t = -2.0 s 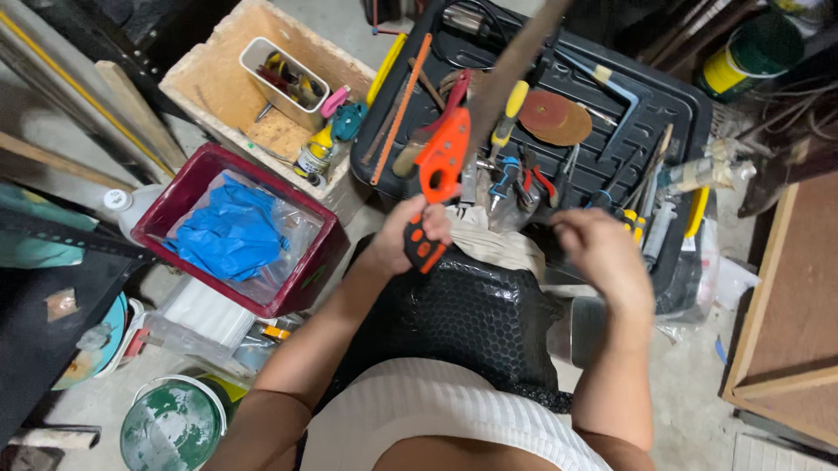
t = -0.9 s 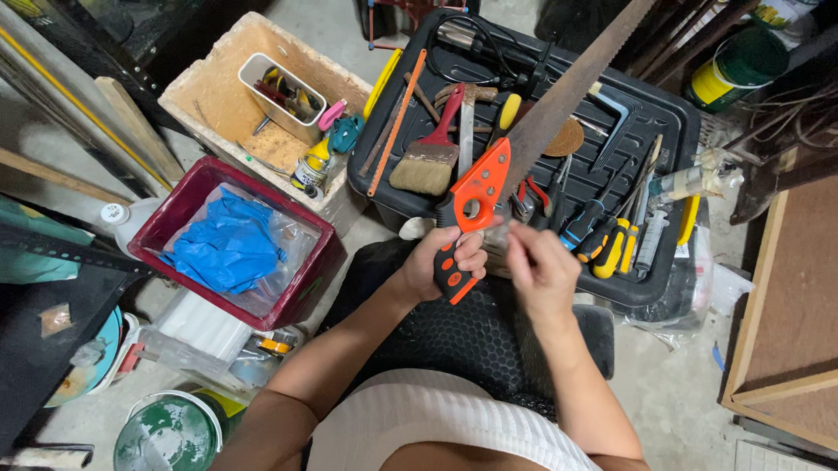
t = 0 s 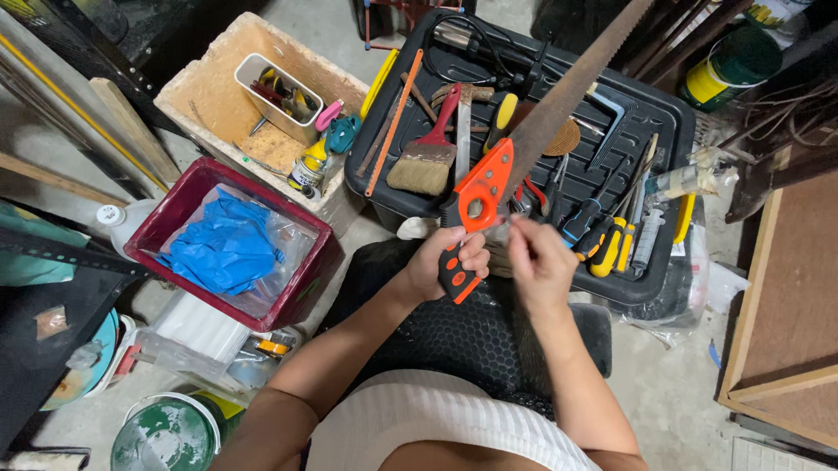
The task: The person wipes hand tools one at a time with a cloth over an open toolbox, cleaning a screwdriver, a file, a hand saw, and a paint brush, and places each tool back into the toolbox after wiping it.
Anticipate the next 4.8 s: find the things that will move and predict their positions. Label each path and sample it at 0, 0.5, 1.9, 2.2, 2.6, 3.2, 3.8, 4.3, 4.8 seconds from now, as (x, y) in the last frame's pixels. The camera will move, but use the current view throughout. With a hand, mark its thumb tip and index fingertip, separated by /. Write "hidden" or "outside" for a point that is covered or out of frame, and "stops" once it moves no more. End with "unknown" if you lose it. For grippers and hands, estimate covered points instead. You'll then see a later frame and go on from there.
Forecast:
hand saw with orange and black handle: (530, 139) (520, 128) (527, 120) stops
small thin metal pick: (495, 225) (514, 238) (497, 227) (498, 221) (502, 228) (502, 221) (502, 216) (500, 223) (494, 226)
left hand: (460, 230)/(497, 222) (459, 229)/(454, 245) (464, 229)/(466, 222) (466, 228)/(468, 222) (463, 232)/(466, 209) (469, 230)/(472, 208) (467, 228)/(471, 204) stops
right hand: (513, 231)/(516, 220) (527, 245)/(527, 234) (513, 248)/(514, 234) (516, 247)/(518, 232) (520, 257)/(522, 243) (520, 248)/(522, 236) (518, 238)/(534, 246) (521, 244)/(517, 239) (511, 247)/(522, 247)

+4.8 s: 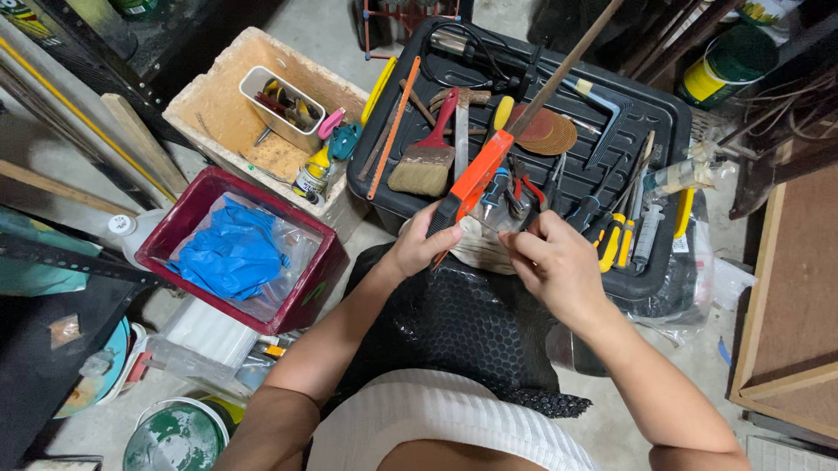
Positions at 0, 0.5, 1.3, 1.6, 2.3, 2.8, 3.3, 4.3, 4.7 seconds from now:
hand saw with orange and black handle: (521, 123) (518, 122) (514, 118) (516, 117) (519, 129) (523, 131) (518, 126) (520, 143) (505, 146)
off-white wiping cloth: (483, 251) (483, 251) (483, 251) (483, 251) (483, 251) (483, 251) (483, 251) (465, 195) (548, 146)
small thin metal pick: (487, 226) (489, 229) (492, 214) (493, 213) (488, 196) (483, 207) (484, 208) hidden hidden
left hand: (459, 232)/(459, 207) (456, 230)/(459, 216) (455, 227)/(459, 222) (456, 226)/(460, 219) (443, 222)/(486, 216) (446, 224)/(489, 219) (443, 217)/(453, 237) (427, 215)/(459, 246) (412, 211)/(481, 224)
right hand: (505, 246)/(515, 246) (513, 248)/(508, 239) (507, 234)/(524, 243) (511, 237)/(518, 237) (508, 227)/(511, 214) (501, 236)/(505, 225) (506, 235)/(508, 222) (487, 218)/(483, 197) (559, 142)/(570, 119)

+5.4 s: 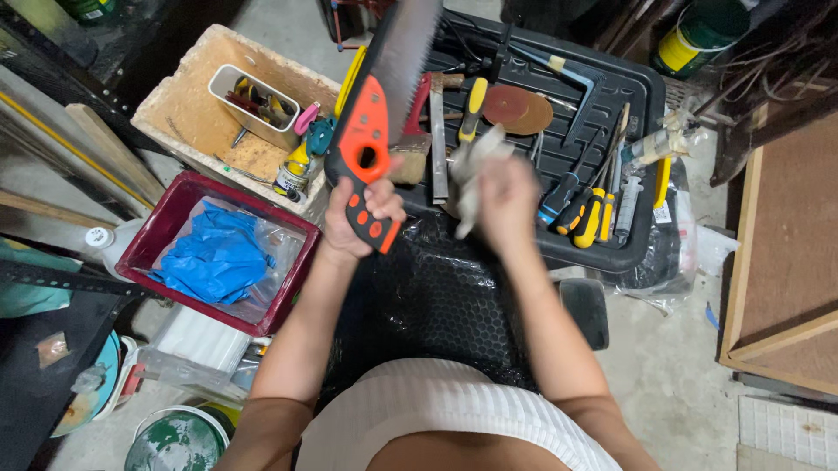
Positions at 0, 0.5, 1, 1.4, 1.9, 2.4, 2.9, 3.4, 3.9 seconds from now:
hand saw with orange and black handle: (392, 72) (363, 82) (366, 87) (393, 95) (387, 100) (421, 116) (438, 94) (407, 97) (402, 95)
off-white wiping cloth: (474, 170) (424, 250) stops
paint brush with red handle: (412, 137) (400, 141) (426, 122) (519, 43) (482, 116) (498, 88) (460, 137) (445, 206) (482, 182)
left hand: (338, 179)/(401, 162) (320, 186)/(332, 167) (276, 189)/(327, 180) (312, 184)/(360, 209) (322, 178)/(362, 203) (345, 175)/(377, 188) (343, 168)/(387, 179) (356, 166)/(382, 166) (359, 157)/(382, 160)
right hand: (484, 173)/(482, 166) (403, 126)/(425, 109) (423, 129)/(467, 86) (513, 65)/(546, 46) (457, 128)/(485, 103) (471, 93)/(499, 80) (445, 160)/(470, 135) (443, 205)/(451, 192) (476, 183)/(479, 170)

